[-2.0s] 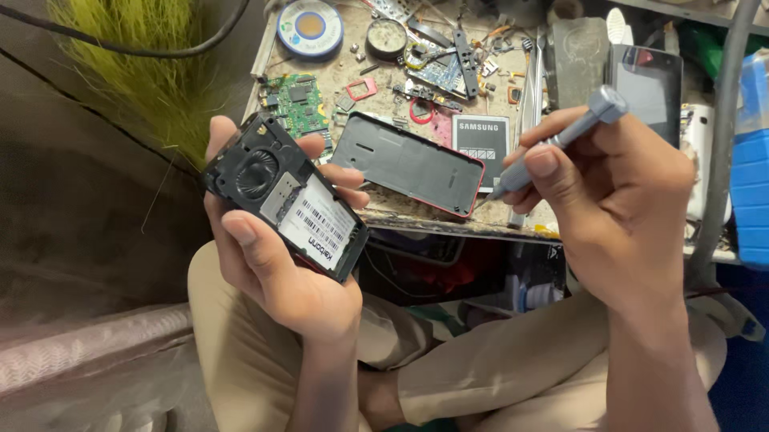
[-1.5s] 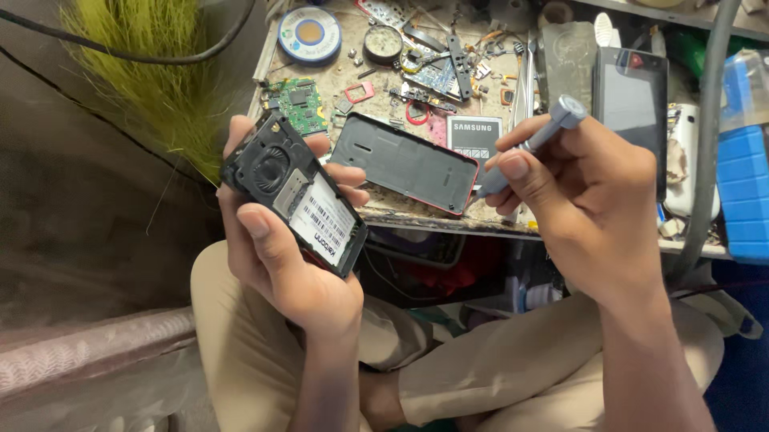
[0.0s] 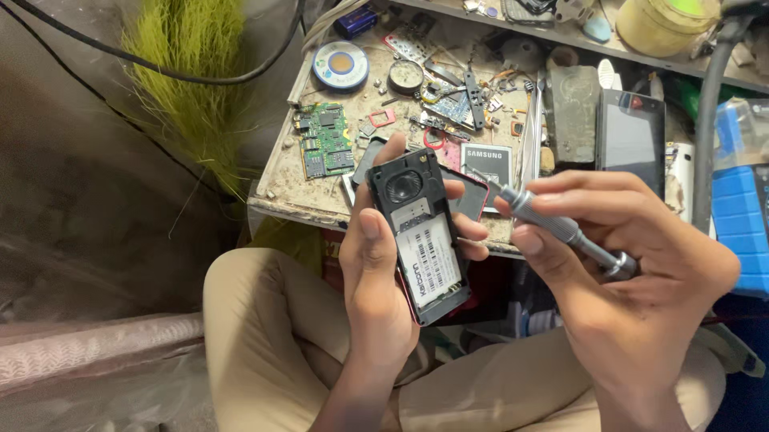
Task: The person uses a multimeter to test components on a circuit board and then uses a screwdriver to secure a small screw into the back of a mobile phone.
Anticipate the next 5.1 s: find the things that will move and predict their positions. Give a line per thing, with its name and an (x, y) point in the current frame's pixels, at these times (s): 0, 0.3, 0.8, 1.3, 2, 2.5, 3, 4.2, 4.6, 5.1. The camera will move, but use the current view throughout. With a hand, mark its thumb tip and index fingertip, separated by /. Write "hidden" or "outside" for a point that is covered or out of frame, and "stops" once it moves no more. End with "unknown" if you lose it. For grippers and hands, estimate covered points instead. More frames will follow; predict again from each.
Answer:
black Karbonn phone without back cover: (418, 236) (416, 237) (422, 241) (425, 240) (424, 239) (428, 240) (448, 244) (461, 249) (453, 249) (443, 242)
silver precision screwdriver: (553, 223) (547, 216) (541, 209) (535, 205) (528, 204) (522, 212) (544, 249) (546, 255) (542, 248) (595, 206)
tiny screw: (466, 168) (442, 167) (455, 161) (449, 159) (446, 159) (450, 162) hidden hidden hidden (497, 166)
left hand: (362, 216)/(396, 142) (357, 215)/(399, 146) (362, 218)/(409, 150) (365, 216)/(412, 150) (364, 217)/(412, 147) (372, 217)/(416, 148) (407, 231)/(444, 157) (418, 222)/(464, 167) (401, 212)/(455, 162) (392, 205)/(445, 153)
right hand: (523, 222)/(542, 197) (525, 219)/(544, 198) (519, 212)/(532, 192) (515, 211)/(526, 190) (510, 215)/(521, 195) (505, 220)/(507, 186) (530, 238)/(499, 178) (543, 277)/(501, 183) (532, 272)/(508, 177) (563, 212)/(586, 178)

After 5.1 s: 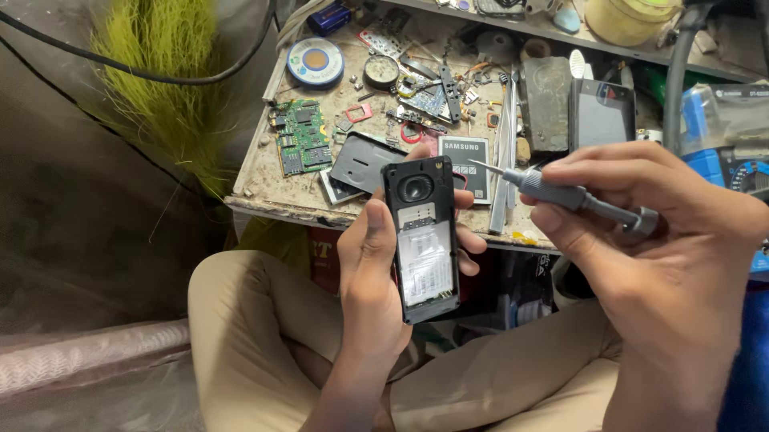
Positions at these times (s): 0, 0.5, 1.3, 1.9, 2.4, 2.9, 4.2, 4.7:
black Karbonn phone without back cover: (422, 238) (417, 230) (413, 222) (414, 223) (423, 225) (421, 230) (426, 227) (427, 227)
silver precision screwdriver: (565, 196) (559, 182) (528, 187) (529, 191) (535, 199) (531, 204) (535, 202) (535, 197)
tiny screw: (470, 161) (453, 151) (436, 150) (438, 153) (449, 161) (449, 166) (456, 166) (455, 165)
left hand: (368, 203)/(422, 149) (369, 203)/(422, 158) (363, 199)/(423, 163) (365, 202)/(425, 167) (389, 203)/(440, 178) (389, 203)/(444, 194) (399, 200)/(448, 193) (400, 202)/(450, 196)
right hand: (536, 203)/(555, 169) (539, 175)/(563, 156) (509, 178)/(527, 166) (508, 183)/(529, 169) (508, 192)/(532, 177) (503, 183)/(521, 180) (511, 173)/(530, 172) (500, 184)/(528, 172)

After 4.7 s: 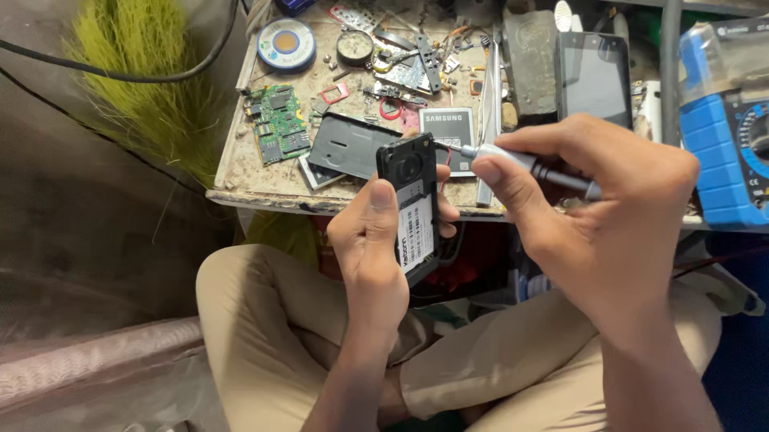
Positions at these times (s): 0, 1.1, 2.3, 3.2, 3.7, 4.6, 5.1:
silver precision screwdriver: (519, 167) (524, 173) (519, 172) (513, 205) (517, 214) (533, 188) (520, 194)
tiny screw: (433, 140) (437, 149) (435, 146) (441, 151) stops
left hand: (378, 184)/(435, 174) (381, 191)/(437, 182) (379, 188)/(436, 180) (356, 180)/(435, 178) stops
right hand: (481, 157)/(510, 140) (487, 173)/(504, 146) (480, 174)/(502, 142) (472, 197)/(503, 178) (487, 212)/(514, 177) (488, 182)/(539, 142) (493, 186)/(529, 125)

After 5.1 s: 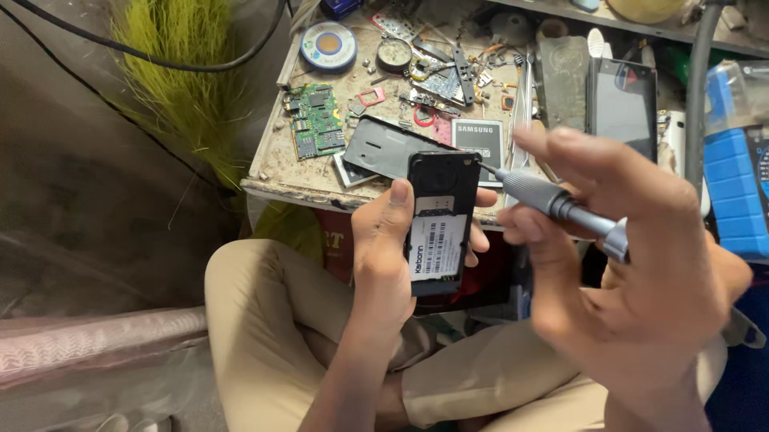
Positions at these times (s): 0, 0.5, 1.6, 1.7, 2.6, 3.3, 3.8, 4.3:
black Karbonn phone without back cover: (441, 222) (434, 223) (437, 226) (437, 226) (435, 226) (439, 225) (314, 200) (313, 196)
silver precision screwdriver: (556, 203) (547, 203) (530, 221) (526, 218) (553, 190) (559, 186) (568, 164) (535, 158)
left hand: (391, 181)/(465, 183) (383, 184)/(459, 183) (388, 187)/(460, 189) (389, 186)/(460, 190) (387, 187)/(459, 188) (393, 184)/(463, 186) (247, 183)/(315, 145) (243, 182)/(301, 138)
right hand: (528, 195)/(572, 138) (502, 195)/(549, 146) (510, 189)/(518, 186) (500, 185)/(522, 182) (507, 187)/(557, 172) (515, 175)/(575, 175) (549, 141)/(596, 134) (513, 138)/(555, 127)

